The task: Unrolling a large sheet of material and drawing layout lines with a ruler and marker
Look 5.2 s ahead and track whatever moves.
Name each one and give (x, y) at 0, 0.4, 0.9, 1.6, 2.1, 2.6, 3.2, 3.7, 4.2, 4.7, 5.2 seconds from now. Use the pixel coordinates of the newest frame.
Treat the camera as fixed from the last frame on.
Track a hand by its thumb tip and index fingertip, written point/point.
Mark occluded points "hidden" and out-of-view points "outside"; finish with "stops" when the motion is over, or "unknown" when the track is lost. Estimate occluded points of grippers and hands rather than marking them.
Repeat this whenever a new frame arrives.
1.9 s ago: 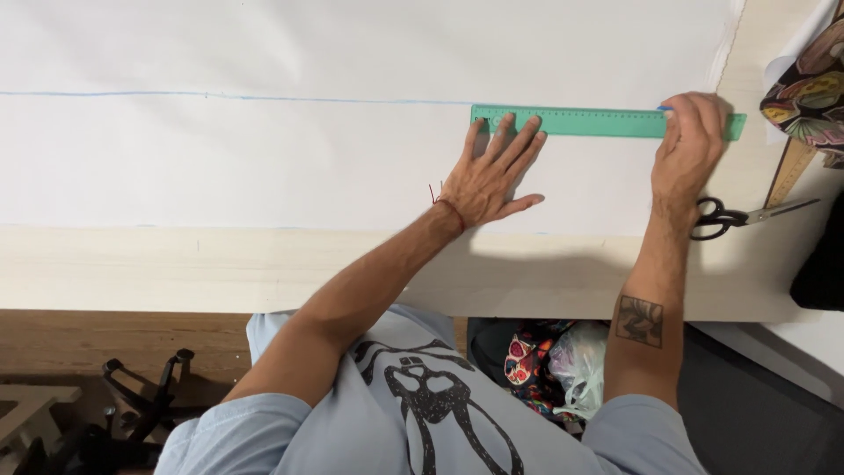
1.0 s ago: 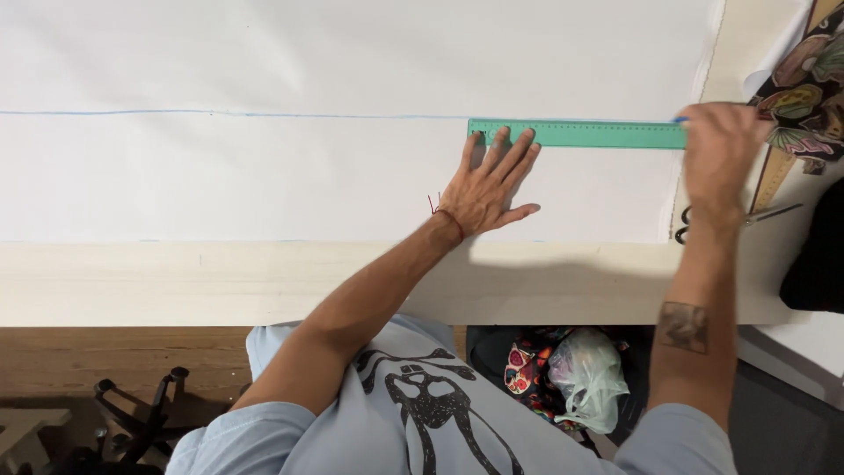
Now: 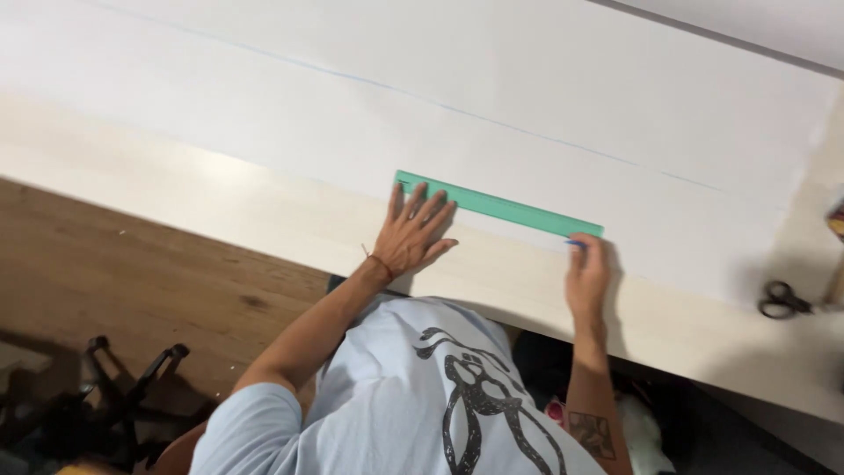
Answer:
green plastic ruler: (498, 207) (320, 180) (224, 145) (104, 77) (98, 70) (95, 67) (76, 63) stops
blue marking chalk: (576, 243) (385, 218) (282, 199) (153, 120) (150, 111) (145, 88) (75, 42) (86, 50) (91, 55) (95, 52) (80, 36)
left hand: (457, 242)/(457, 203) (294, 201)/(278, 171) (210, 161)/(193, 134) (90, 98)/(74, 72) (63, 100)/(55, 63) (69, 101)/(49, 59) (55, 97)/(41, 58) stops
right hand: (580, 245)/(578, 238) (383, 218)/(381, 216) (281, 198)/(281, 197) (149, 120)/(156, 120) (142, 111)/(155, 110) (136, 88)/(154, 89) (70, 40)/(81, 39) (85, 51)/(90, 50) (91, 54)/(93, 51) (94, 55)/(97, 50) (78, 32)/(87, 31)

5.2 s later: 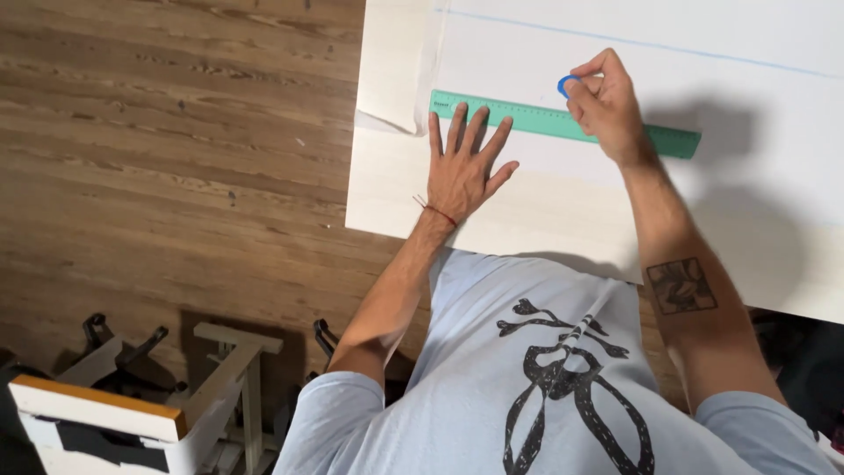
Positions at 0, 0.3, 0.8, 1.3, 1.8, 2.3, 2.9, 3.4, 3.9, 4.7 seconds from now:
green plastic ruler: (564, 124) (565, 125) (562, 142) (561, 155) (557, 166) (553, 169) (552, 170) (549, 169) (548, 169) (542, 170)
blue marking chalk: (567, 86) (564, 88) (555, 115) (552, 128) (547, 140) (545, 144) (543, 150) (537, 149) (538, 148) (601, 131)
left hand: (520, 161)/(510, 119) (520, 164)/(509, 121) (516, 177)/(509, 137) (514, 190)/(508, 151) (512, 202)/(505, 164) stops
right hand: (567, 82)/(578, 79) (563, 88)/(575, 83) (553, 116)/(563, 108) (552, 131)/(556, 118) (546, 143)/(550, 130) (544, 146)/(549, 133) (543, 152)/(545, 139) (536, 152)/(537, 142) (536, 151)/(538, 140) (599, 131)/(615, 127)

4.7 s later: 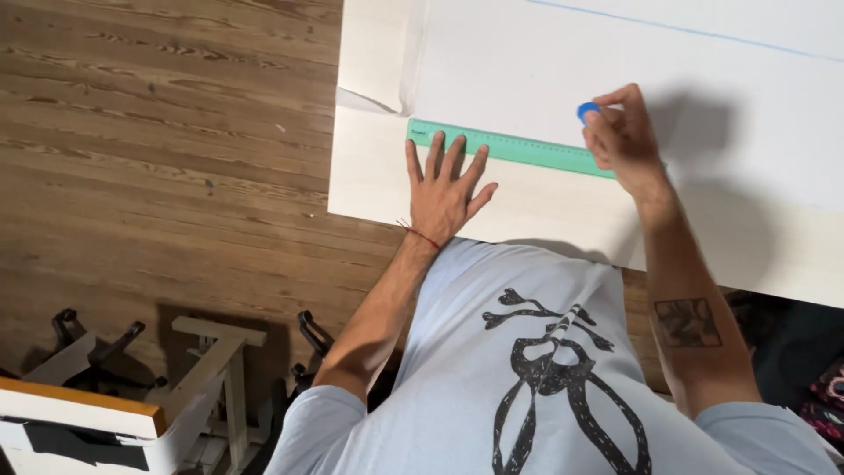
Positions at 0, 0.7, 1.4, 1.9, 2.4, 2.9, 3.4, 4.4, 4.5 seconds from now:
green plastic ruler: (527, 152) (536, 152) (535, 154) (541, 151) (552, 101) (550, 95) (556, 96) stops
blue marking chalk: (588, 112) (617, 149) (618, 151) (636, 133) (670, 70) (679, 67) (593, 52) (659, 93) (654, 96)
left hand: (499, 184)/(486, 145) (493, 183)/(483, 150) (494, 183)/(484, 149) (494, 182)/(485, 147) (510, 143)/(495, 88) stops
right hand: (586, 112)/(602, 107) (621, 154)/(623, 140) (619, 152)/(622, 139) (637, 135)/(643, 123) (675, 74)/(686, 70) (686, 69)/(694, 68) (591, 58)/(607, 48) (667, 101)/(674, 88) (658, 102)/(667, 93)

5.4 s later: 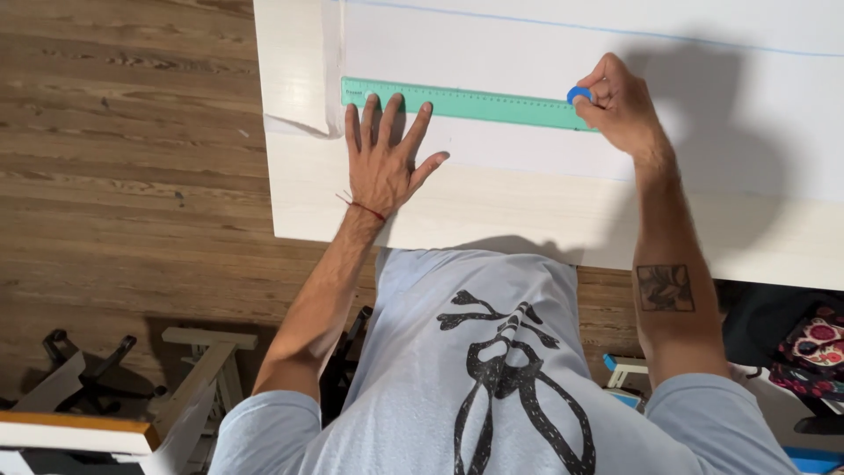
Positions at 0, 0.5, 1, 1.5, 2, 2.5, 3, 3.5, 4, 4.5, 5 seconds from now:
green plastic ruler: (483, 107) (483, 105) (487, 108) (481, 128) (484, 129) (475, 153) (674, 157) (704, 132) (711, 126) (703, 120) (702, 121)
blue marking chalk: (579, 96) (577, 91) (579, 92) (637, 75) (707, 116) (724, 155) (741, 193) (774, 178) (783, 168) (775, 124) (692, 98)
left hand: (448, 158)/(427, 106) (448, 156)/(427, 109) (447, 158)/(427, 110) (442, 162)/(430, 121) (433, 166)/(417, 122) (429, 187)/(408, 147) (607, 206)/(609, 161) (655, 169)/(638, 124) (653, 168)/(644, 118) (646, 169)/(639, 118) (652, 173)/(641, 121)
right hand: (580, 102)/(589, 93) (580, 98)/(587, 91) (583, 96)/(589, 89) (632, 81)/(632, 78) (697, 118)/(701, 114) (721, 174)/(689, 165) (735, 191)/(742, 175) (770, 180)/(770, 158) (779, 171)/(780, 146) (770, 131)/(773, 121) (691, 102)/(701, 94)

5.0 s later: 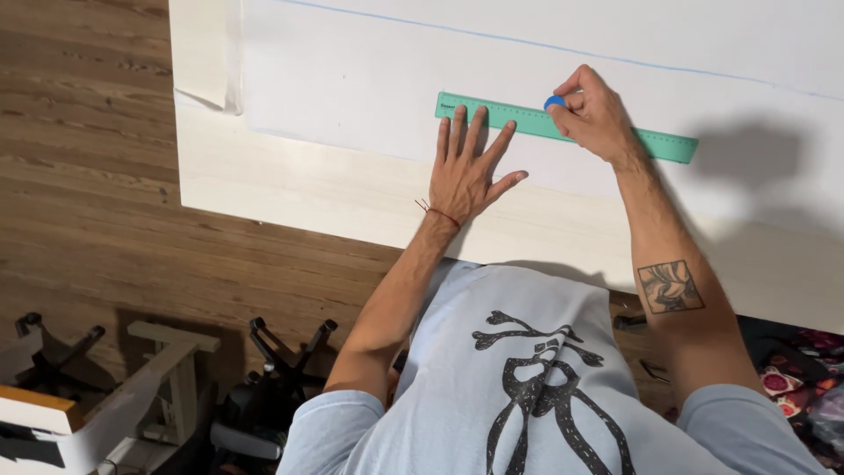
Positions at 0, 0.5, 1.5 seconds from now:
blue marking chalk: (554, 104) (553, 105) (601, 77)
right hand: (552, 107)/(562, 100) (550, 109)/(560, 100) (596, 82)/(614, 71)

